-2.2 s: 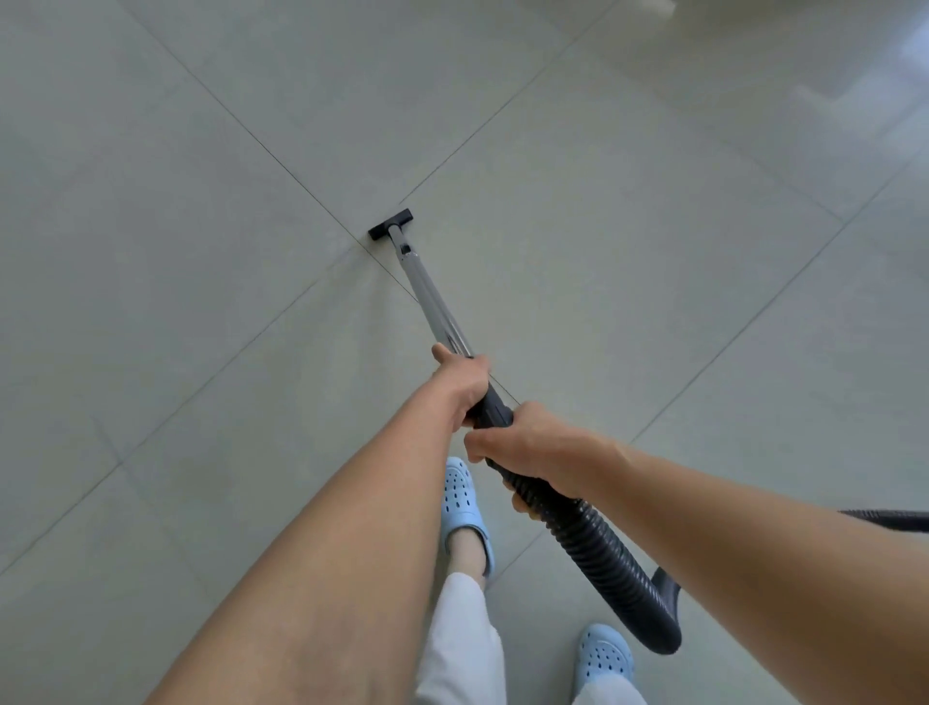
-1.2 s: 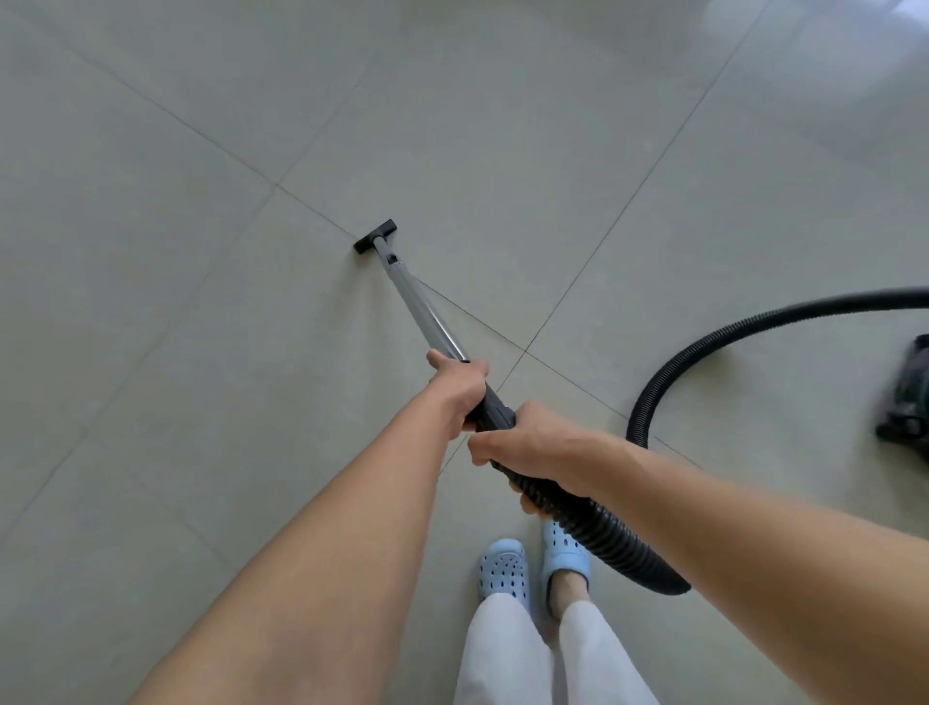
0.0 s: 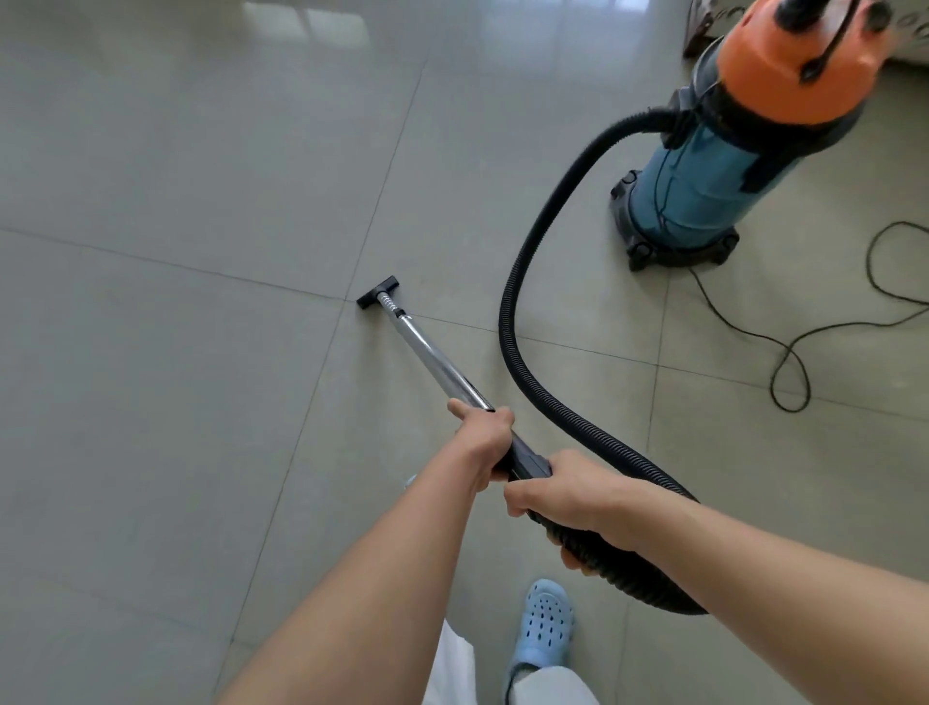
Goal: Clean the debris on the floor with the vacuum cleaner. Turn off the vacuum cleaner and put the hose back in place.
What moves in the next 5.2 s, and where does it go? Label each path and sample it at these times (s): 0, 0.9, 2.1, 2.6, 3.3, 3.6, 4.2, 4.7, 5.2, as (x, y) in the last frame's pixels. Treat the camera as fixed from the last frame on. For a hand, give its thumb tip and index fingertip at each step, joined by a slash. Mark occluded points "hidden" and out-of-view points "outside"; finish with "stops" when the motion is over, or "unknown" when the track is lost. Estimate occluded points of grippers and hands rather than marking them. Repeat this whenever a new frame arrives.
metal vacuum wand with black hose: (443, 369) (592, 370) (535, 170) (554, 169) (525, 299) (492, 335) (499, 249) (545, 210) (581, 94)
left hand: (502, 415)/(475, 413) (631, 439)/(586, 416) (571, 217)/(550, 228) (592, 206)/(571, 221) (560, 303)/(534, 330) (536, 330)/(507, 357) (531, 244)/(519, 274) (575, 203)/(571, 233) (651, 105)/(622, 124)
right hand: (513, 509)/(534, 507) (650, 541)/(658, 542) (615, 248)/(628, 251) (659, 236)/(670, 238) (669, 308)/(674, 298) (638, 348)/(636, 338) (639, 225)/(642, 217) (701, 188)/(699, 191) (743, 59)/(758, 84)

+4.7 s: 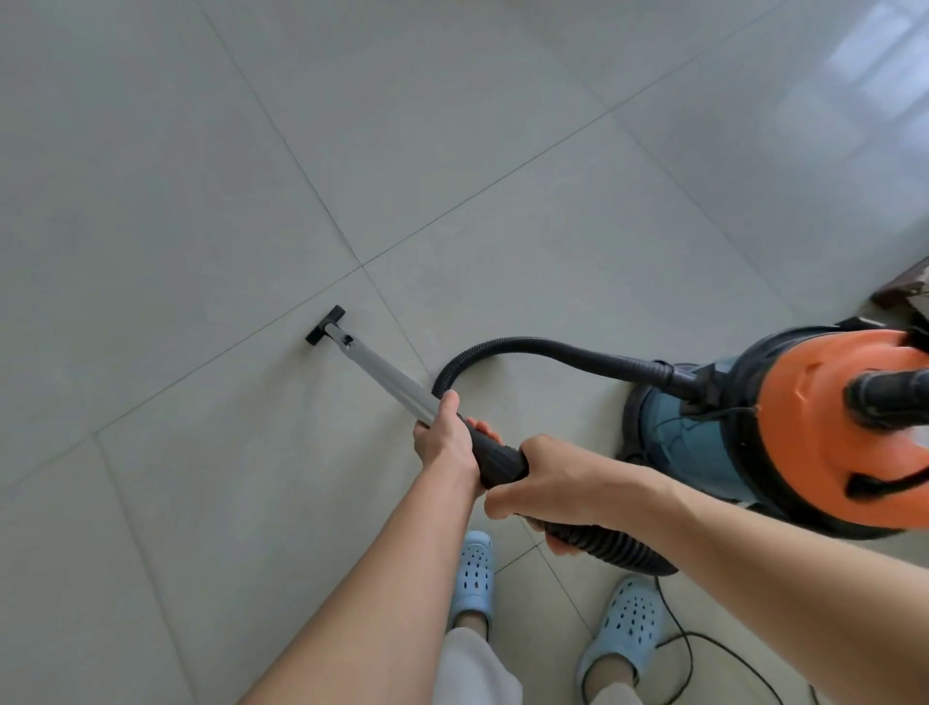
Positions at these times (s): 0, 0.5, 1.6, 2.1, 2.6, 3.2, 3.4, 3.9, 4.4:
metal vacuum wand with black hose: (398, 384) (545, 304) (679, 305) (680, 295) (723, 295) (813, 283) (849, 293) outside outside
orange and blue vacuum cleaner canister: (806, 429) (806, 429) (806, 429) (804, 424) (806, 424) (892, 434) outside outside outside
left hand: (460, 391)/(453, 408) (603, 369)/(573, 359) (732, 387)/(664, 353) (736, 386)/(674, 348) (780, 391)/(702, 350) (857, 395)/(792, 348) (895, 398)/(825, 353) outside outside
right hand: (495, 508)/(517, 500) (695, 420)/(708, 452) outside outside outside outside outside outside outside

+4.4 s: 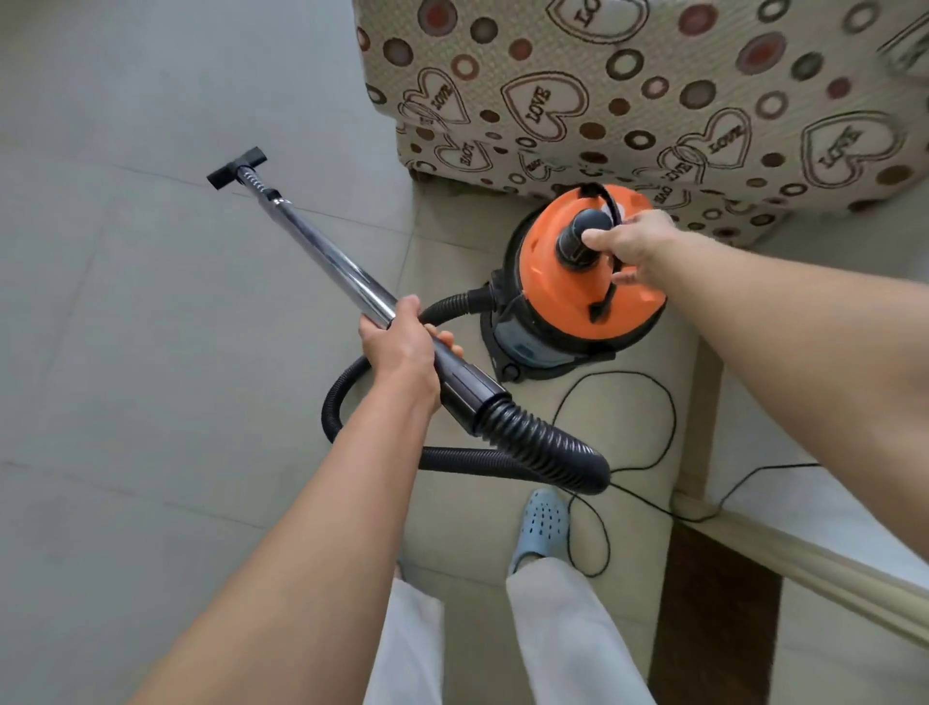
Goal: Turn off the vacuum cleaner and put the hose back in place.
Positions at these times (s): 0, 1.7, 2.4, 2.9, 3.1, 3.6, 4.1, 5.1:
metal vacuum wand with black hose: (350, 275) (655, 239) outside outside outside outside outside outside
orange and blue vacuum cleaner canister: (581, 279) (750, 303) (750, 303) (750, 303) (750, 303) (752, 296) (741, 300) (737, 297)
left hand: (418, 304)/(391, 309) (742, 248)/(728, 273) unknown
right hand: (579, 238)/(609, 227) (799, 197)/(790, 241) outside outside outside outside outside outside

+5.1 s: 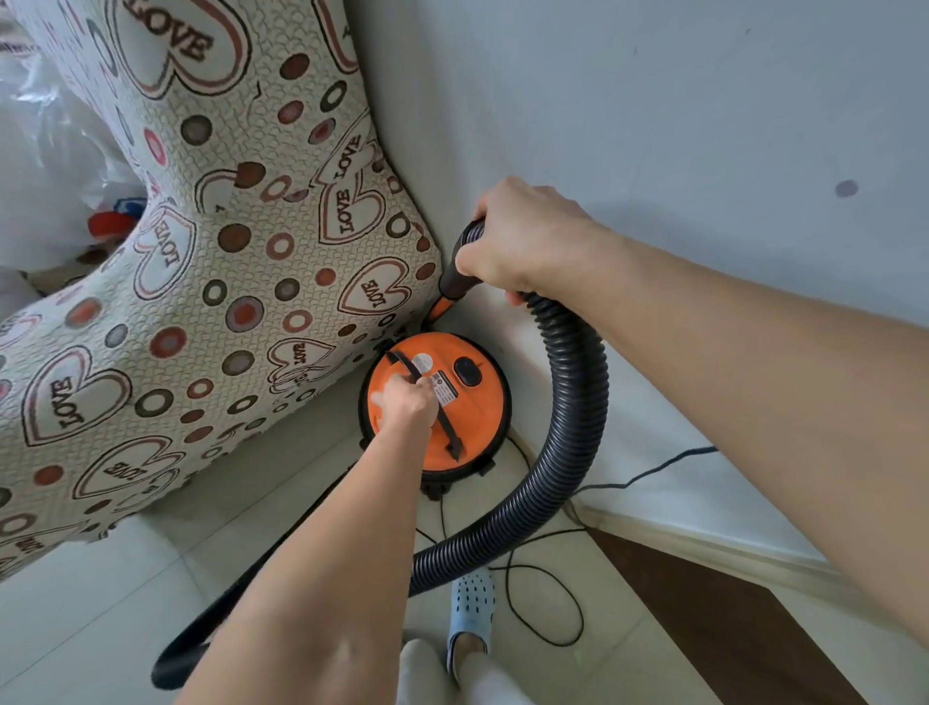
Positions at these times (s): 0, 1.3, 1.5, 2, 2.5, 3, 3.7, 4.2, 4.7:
metal vacuum wand with black hose: (440, 305) (459, 333) (455, 336) (464, 319) (456, 343) (445, 352) (428, 365) (415, 374) (398, 389)
orange and blue vacuum cleaner canister: (436, 403) (435, 408) (436, 408) (433, 398) (434, 405) (433, 407) (435, 411) (433, 414) (428, 420)
left hand: (415, 375)/(415, 383) (431, 387)/(387, 413) (437, 386)/(399, 414) (427, 381)/(397, 397) (437, 395)/(408, 409) (434, 397)/(409, 414) (433, 409)/(410, 425) (425, 415)/(416, 429) (412, 427)/(396, 440)
right hand: (469, 248)/(471, 237) (491, 314)/(528, 295) (498, 316)/(521, 311) (504, 283)/(533, 280) (490, 300)/(532, 287) (445, 319)/(492, 303) (422, 331)/(474, 319) (424, 363)/(452, 327) (397, 382)/(433, 352)

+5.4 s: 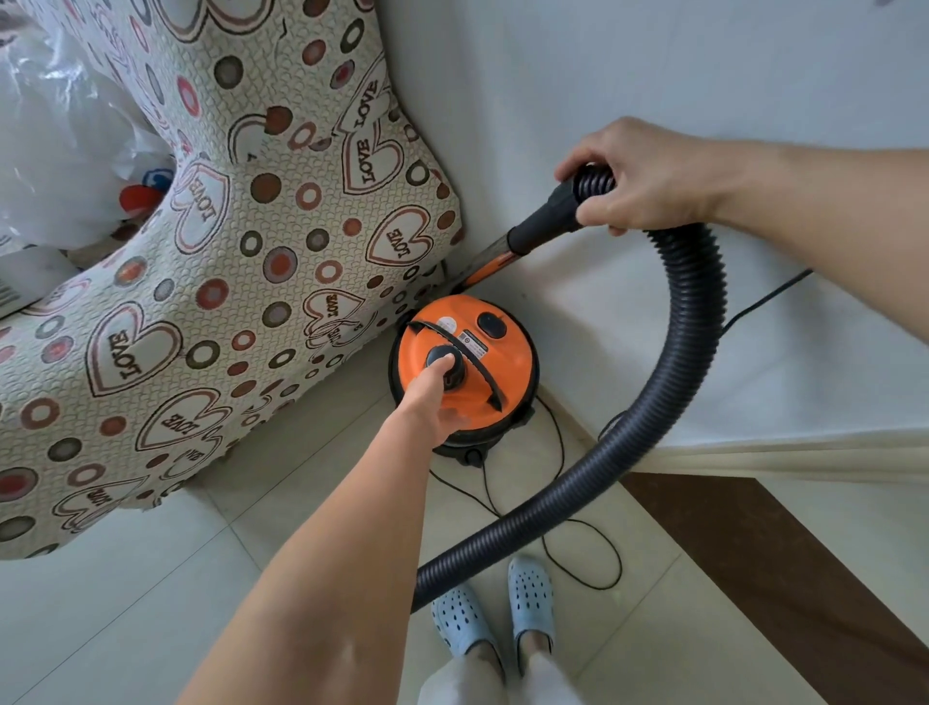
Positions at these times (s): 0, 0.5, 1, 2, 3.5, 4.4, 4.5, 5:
metal vacuum wand with black hose: (495, 260) (514, 261) (529, 277) (543, 287) (568, 320) (570, 326) stops
orange and blue vacuum cleaner canister: (464, 366) (466, 365) (468, 373) (470, 378) (470, 388) stops
left hand: (460, 358)/(443, 380) (448, 351)/(431, 374) (474, 357)/(446, 378) (481, 369)/(450, 389) (476, 388)/(446, 401) (483, 391)/(450, 406) (485, 389)/(449, 407) (476, 392)/(440, 410)
right hand: (586, 210)/(555, 175) (615, 210)/(575, 185) (624, 229)/(597, 200) (619, 257)/(592, 219) (660, 303)/(641, 281) (673, 313)/(649, 286) (672, 319)/(648, 287) (669, 327)/(648, 300)

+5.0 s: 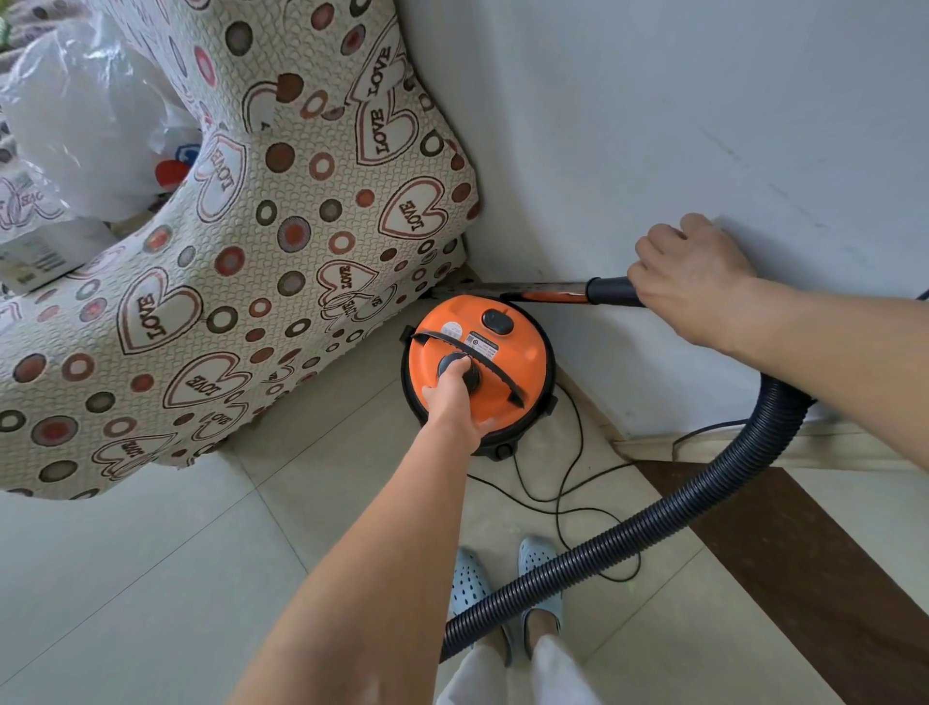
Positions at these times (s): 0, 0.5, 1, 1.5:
metal vacuum wand with black hose: (559, 292) (560, 293) (532, 301) (532, 301)
left hand: (477, 363)/(445, 382) (477, 362)/(446, 382) (465, 364)/(433, 385) (389, 364)/(396, 380)
right hand: (678, 296)/(657, 268) (665, 316)/(643, 268) (643, 320)/(613, 266) (513, 307)/(545, 281)

